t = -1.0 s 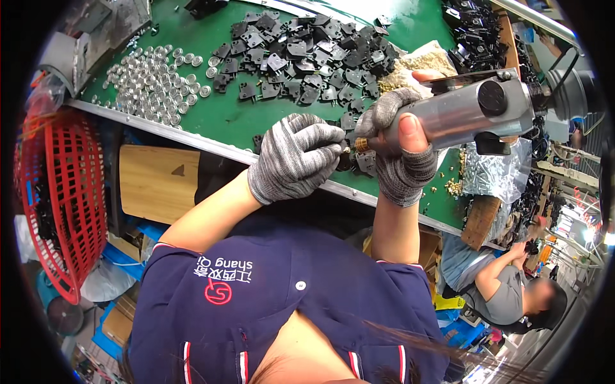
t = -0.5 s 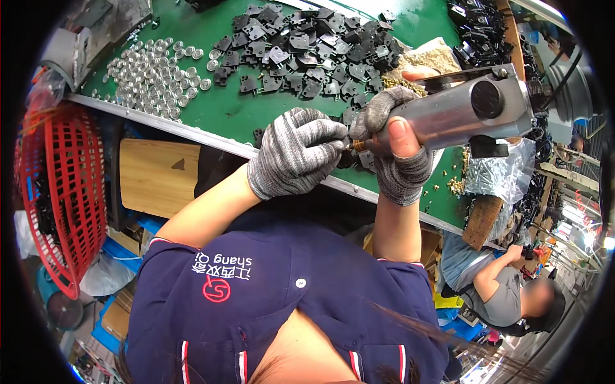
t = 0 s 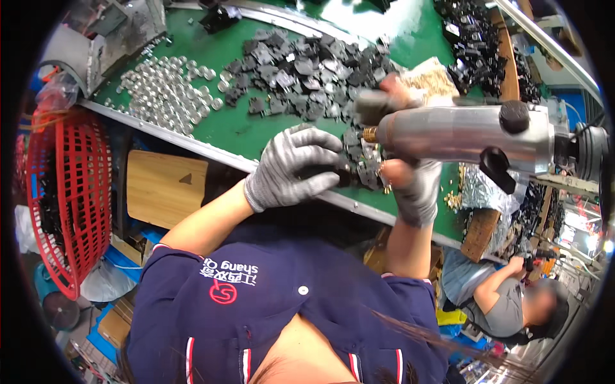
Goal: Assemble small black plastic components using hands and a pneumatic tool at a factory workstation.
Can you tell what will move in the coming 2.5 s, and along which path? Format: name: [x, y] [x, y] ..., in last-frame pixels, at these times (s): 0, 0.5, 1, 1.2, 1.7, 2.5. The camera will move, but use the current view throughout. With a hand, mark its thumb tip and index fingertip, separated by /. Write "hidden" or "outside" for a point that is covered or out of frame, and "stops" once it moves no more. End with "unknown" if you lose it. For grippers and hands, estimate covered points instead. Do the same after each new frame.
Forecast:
silver pneumatic screwdriver: [463, 135] outside outside outside outside hidden
black latch assembly: [332, 173] [233, 12] hidden hidden hidden hidden
black latch assembly: hidden [457, 78] [310, 118] [308, 154] [325, 163] [340, 172]
small black plastic plate: hidden hidden hidden hidden [372, 107] [351, 142]
left hand: [330, 166]/[331, 156] [223, 20]/outside [295, 127]/[299, 78] [314, 177]/[322, 123] [300, 169]/[310, 148] [338, 152]/[351, 133]
right hand: [366, 164]/[392, 91] [454, 87]/[464, 74] [320, 149]/[313, 112] [306, 167]/[317, 126] [372, 123]/[375, 108] [362, 154]/[358, 148]

